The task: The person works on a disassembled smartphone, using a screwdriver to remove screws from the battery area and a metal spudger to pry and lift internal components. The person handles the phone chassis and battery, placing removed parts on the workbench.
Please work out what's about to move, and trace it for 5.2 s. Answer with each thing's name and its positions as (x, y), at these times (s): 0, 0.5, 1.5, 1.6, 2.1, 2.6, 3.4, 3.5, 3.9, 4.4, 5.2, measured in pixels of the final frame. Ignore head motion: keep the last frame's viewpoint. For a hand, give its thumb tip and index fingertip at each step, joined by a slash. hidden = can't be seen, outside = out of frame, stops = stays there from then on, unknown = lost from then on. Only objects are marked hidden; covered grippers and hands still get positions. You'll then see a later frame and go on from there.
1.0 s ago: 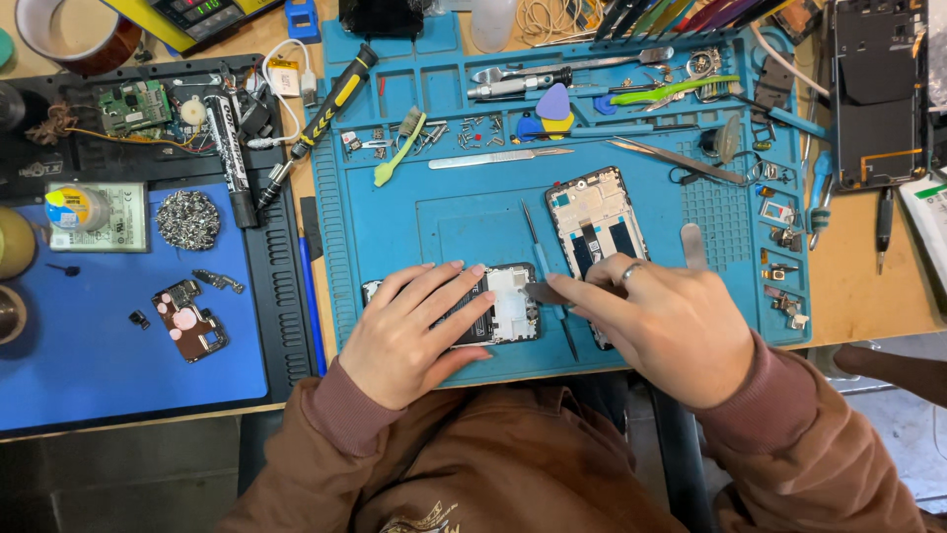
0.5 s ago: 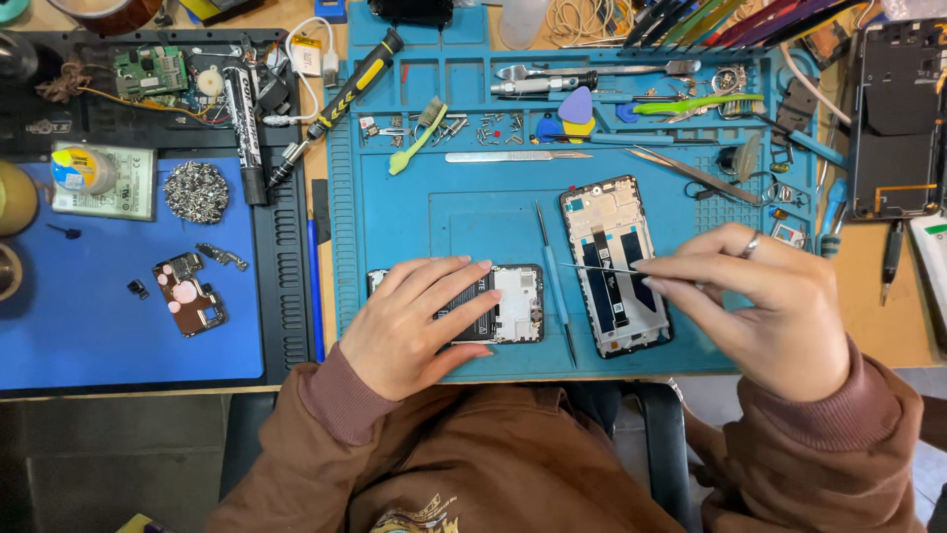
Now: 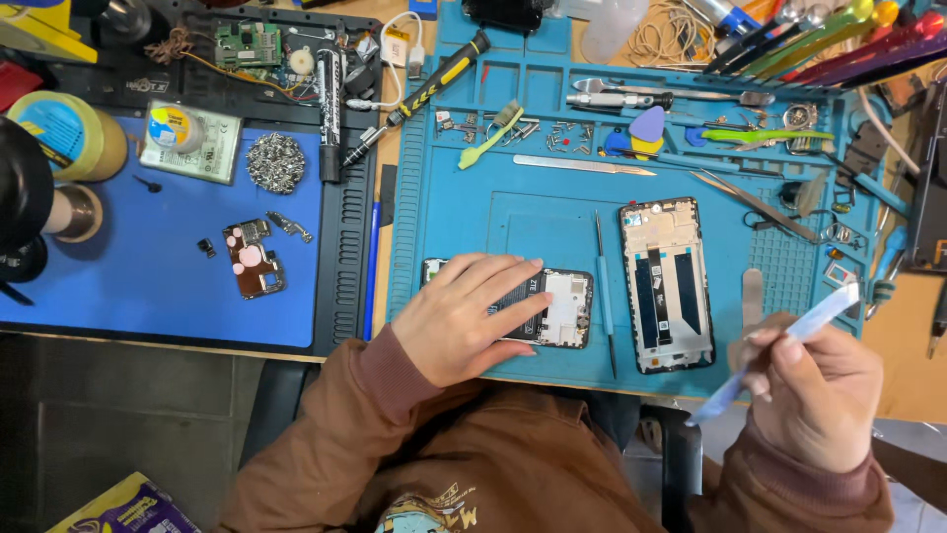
flat metal spudger: (772, 352) (734, 342) (650, 277) (651, 272) (644, 269) (638, 267) (632, 269) stops
right hand: (782, 345)/(760, 337) (687, 359)/(732, 339) (621, 288)/(634, 279) (621, 284)/(637, 275) (615, 281)/(658, 268) (611, 278)/(652, 265) (609, 281)/(644, 262) (607, 282)/(642, 262) (606, 287)/(640, 261) (603, 288)/(633, 260) (608, 280)/(642, 265)

